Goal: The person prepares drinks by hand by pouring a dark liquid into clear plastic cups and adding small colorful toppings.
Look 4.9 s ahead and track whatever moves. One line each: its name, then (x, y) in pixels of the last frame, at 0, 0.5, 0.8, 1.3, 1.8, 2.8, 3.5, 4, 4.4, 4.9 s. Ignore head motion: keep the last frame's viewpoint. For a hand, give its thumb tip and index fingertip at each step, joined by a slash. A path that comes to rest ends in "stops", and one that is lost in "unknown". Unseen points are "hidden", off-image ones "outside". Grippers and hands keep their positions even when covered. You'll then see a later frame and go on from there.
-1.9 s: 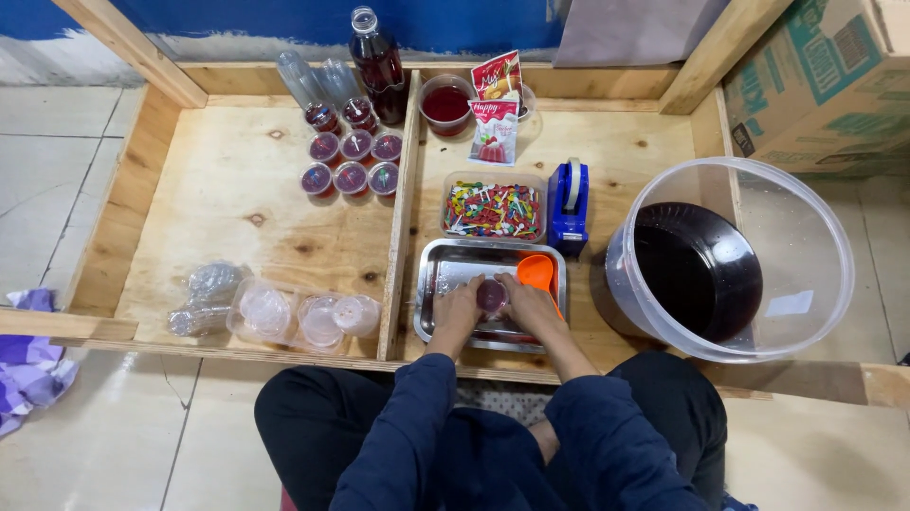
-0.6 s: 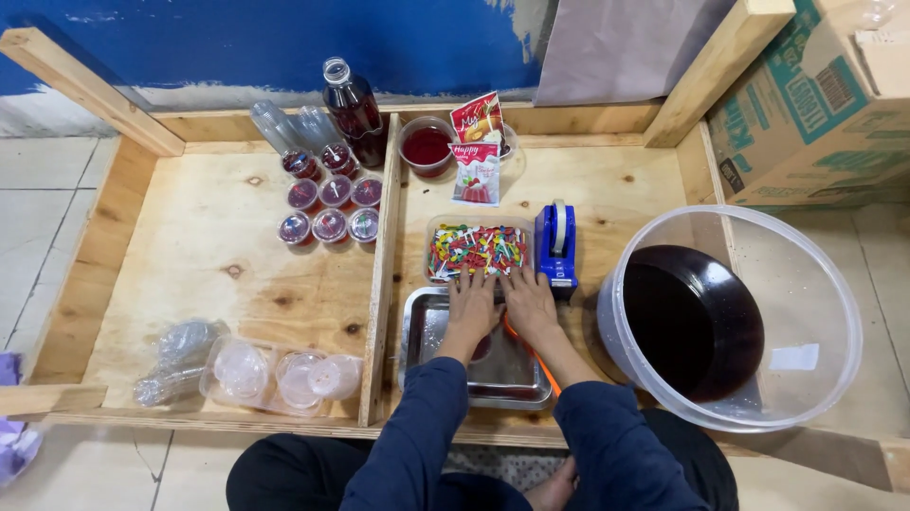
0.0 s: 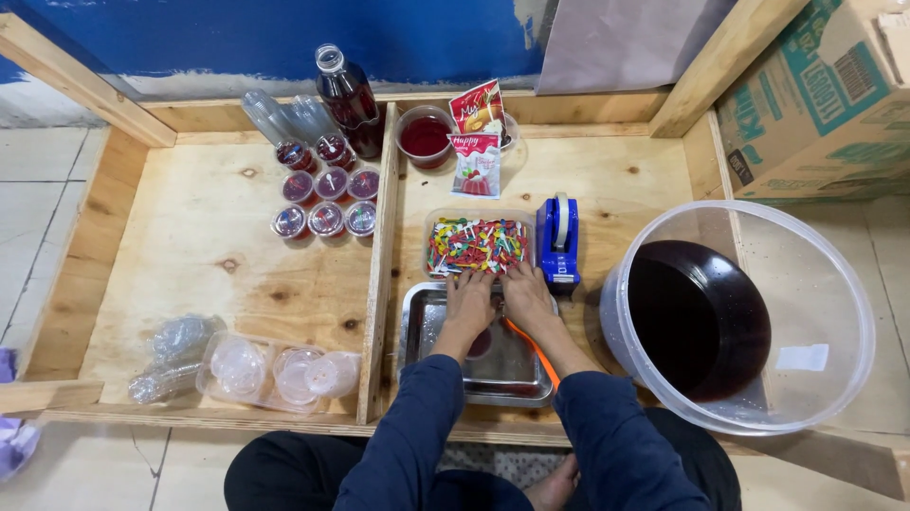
tiny white plastic spoon: hidden hidden (478, 299) (473, 331) stops
left hand: (499, 303)/(494, 278) (488, 297)/(484, 273) (463, 319)/(467, 298) (467, 359)/(470, 338) (469, 360)/(472, 338) (536, 315)/(546, 281) (536, 298)/(552, 276) stops
right hand: (509, 296)/(501, 284) (508, 284)/(498, 268) (491, 321)/(480, 302) (470, 358)/(471, 334) (470, 364)/(471, 340) (562, 282)/(574, 269) (561, 268)/(562, 267) (564, 274)/(564, 277) (558, 289)/(550, 296) (562, 285)/(560, 289)

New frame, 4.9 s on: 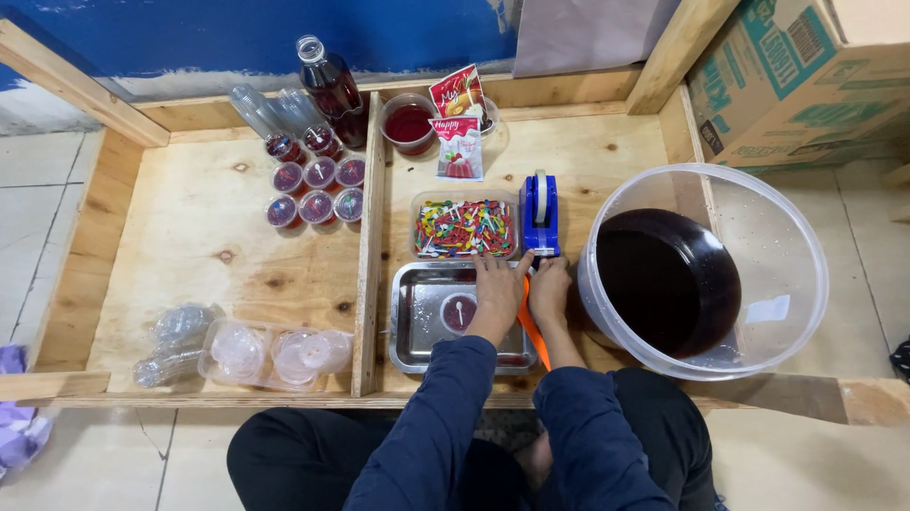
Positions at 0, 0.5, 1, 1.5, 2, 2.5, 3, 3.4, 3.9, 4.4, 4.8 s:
lidded plastic cup of dark red drink: (459, 312) (459, 312) (459, 312) (459, 312) (459, 312) (460, 316) (465, 317) (467, 317) (466, 318) (460, 324) (434, 316)
tiny white plastic spoon: (459, 311) (459, 311) (459, 311) (459, 311) (459, 311) (459, 311) (464, 315) (467, 315) (465, 317) (461, 320) (434, 314)
left hand: (518, 275)/(532, 252) (514, 275)/(534, 252) (480, 300)/(482, 284) (470, 351)/(466, 347) (461, 330)/(458, 332) (461, 319)/(456, 322) (462, 318)/(440, 311) (460, 315)/(453, 314) (459, 317)/(451, 312) (452, 322)/(446, 315) (428, 318)/(425, 306)
right hand: (545, 260)/(544, 264) (539, 274)/(539, 275) (507, 304)/(509, 301) (471, 353)/(473, 348) (471, 330)/(475, 328) (467, 319)/(476, 317) (471, 317)/(487, 303) (473, 314)/(483, 306) (469, 316)/(482, 307) (469, 317)/(478, 306) (458, 326)/(463, 298)

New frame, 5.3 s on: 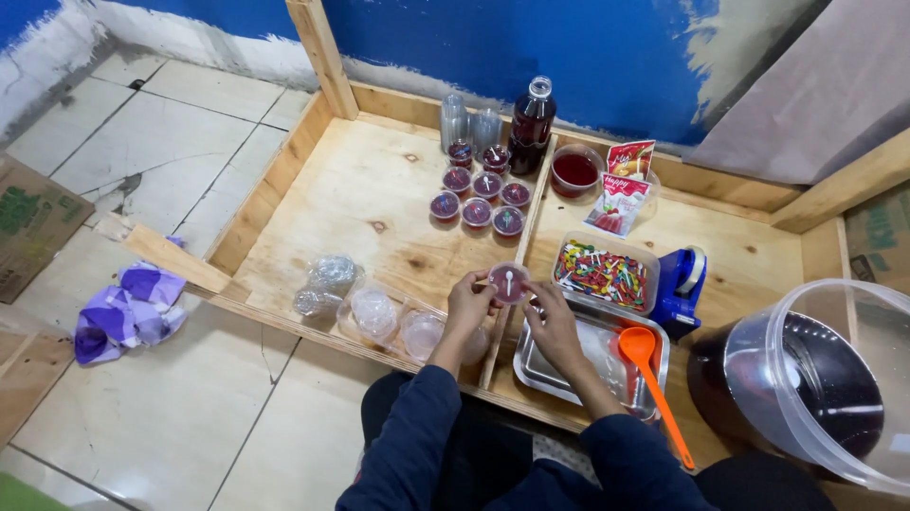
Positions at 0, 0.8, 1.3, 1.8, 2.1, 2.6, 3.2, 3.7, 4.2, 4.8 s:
lidded plastic cup of dark red drink: (508, 282) (493, 255) (499, 248) stops
tiny white plastic spoon: (509, 281) (495, 254) (498, 247) stops
clear plastic cup without lid: (475, 343) (475, 343) (475, 343) (475, 343) (475, 343) (469, 330) (537, 325) (624, 342) (642, 346) (661, 313)
orange plastic ladle: (651, 382) (651, 382) (651, 382) (651, 382) (651, 382) (651, 382) (651, 382) (651, 382) (636, 382) (776, 438)
left hand: (493, 286)/(490, 274) (482, 262)/(485, 253) (485, 259)/(489, 250) (458, 275)/(465, 259) (465, 349)/(461, 297) (473, 355)/(456, 301) (453, 335)/(450, 302) (637, 355)/(601, 336) (670, 369)/(627, 326) (690, 342)/(644, 291)
right hand: (525, 304)/(523, 279) (505, 287)/(497, 268) (511, 275)/(498, 261) (509, 288)/(494, 267) (487, 312)/(484, 294) (465, 345)/(466, 304) (542, 333)/(560, 296) (652, 351)/(653, 342) (642, 414)/(651, 398) (839, 508)/(818, 486)

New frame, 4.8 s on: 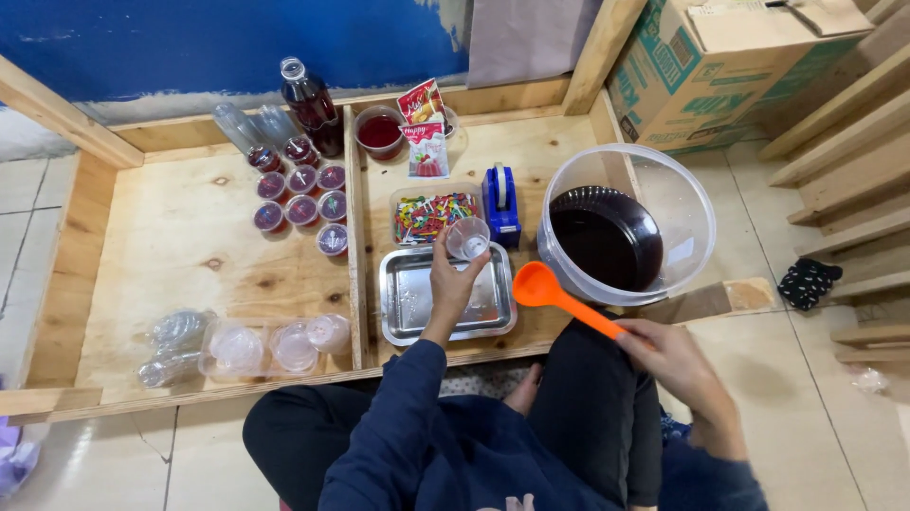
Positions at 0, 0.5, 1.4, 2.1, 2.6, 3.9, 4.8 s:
clear plastic cup without lid: (468, 240) (507, 277) (503, 284) (508, 286) (507, 287) (509, 291) (508, 294)
orange plastic ladle: (569, 304) (596, 259) hidden (609, 273) (611, 232) (625, 235) (621, 235)
left hand: (492, 255)/(448, 226) (525, 297)/(491, 261) (521, 303)/(490, 268) (523, 308)/(492, 272) stops
right hand: (617, 336)/(610, 326) (624, 270)/(622, 266) (629, 222)/(626, 226) (620, 257)/(618, 258) (619, 230)/(616, 231) (635, 233)/(632, 232) (630, 232)/(628, 232)

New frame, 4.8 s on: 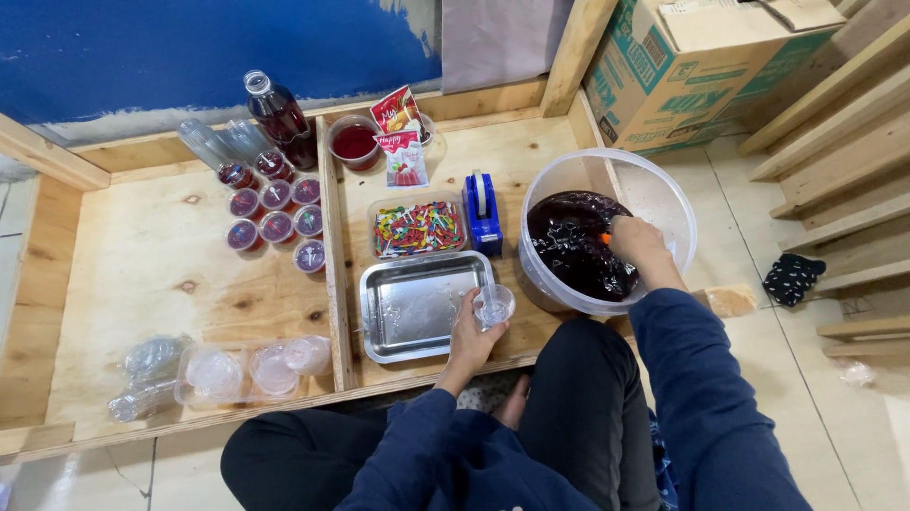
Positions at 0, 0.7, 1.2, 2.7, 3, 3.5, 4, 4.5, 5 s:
orange plastic ladle: (606, 238) (562, 244) (591, 235) (562, 258) (598, 232) (601, 233) (585, 216) (590, 233) (604, 244)
right hand: (615, 236)/(613, 235) (572, 235)/(568, 236) (597, 235)/(592, 232) (572, 254)/(568, 253) (612, 232)/(611, 232) (610, 230)/(608, 230) (618, 218)/(610, 207) (617, 221)/(618, 220) (636, 248)/(633, 246)

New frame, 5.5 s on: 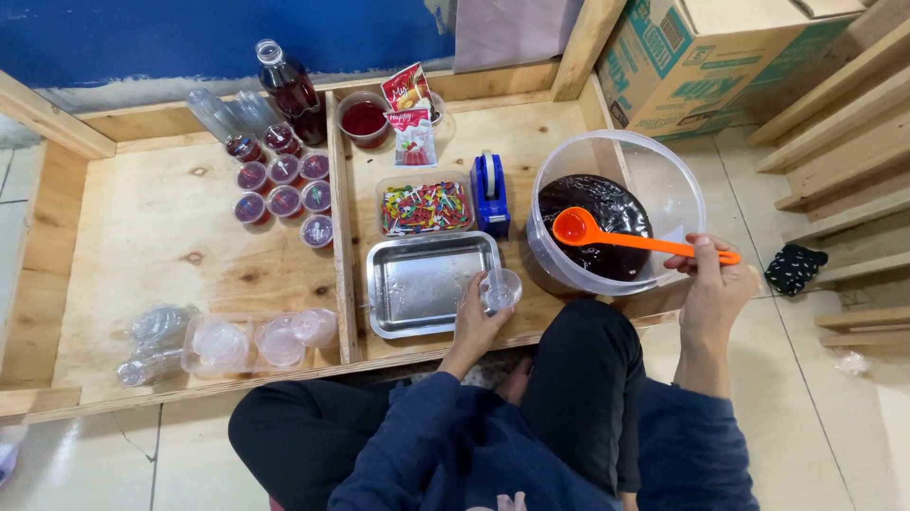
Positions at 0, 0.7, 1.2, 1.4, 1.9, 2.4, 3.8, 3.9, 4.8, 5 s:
clear plastic cup without lid: (499, 290) (493, 271) (488, 272) (499, 269) (503, 273) (501, 279) (482, 276) stops
orange plastic ladle: (626, 240) (563, 265) (532, 284) (559, 275) (598, 247) (614, 253) (531, 286) (528, 287) (600, 246) (606, 249)
left hand: (513, 309)/(485, 272) (514, 288)/(482, 246) (507, 290)/(474, 249) (516, 287)/(483, 247) (518, 296)/(488, 253) (517, 300)/(487, 256) (498, 293)/(466, 257) (501, 293)/(468, 255) stops
right hand: (701, 238)/(688, 238) (631, 266)/(621, 262) (578, 326)/(570, 317) (616, 323)/(610, 313) (625, 261)/(625, 255) (675, 261)/(664, 253) (576, 353)/(569, 335) (570, 357)/(565, 339) (629, 260)/(632, 254) (654, 259)/(651, 255)

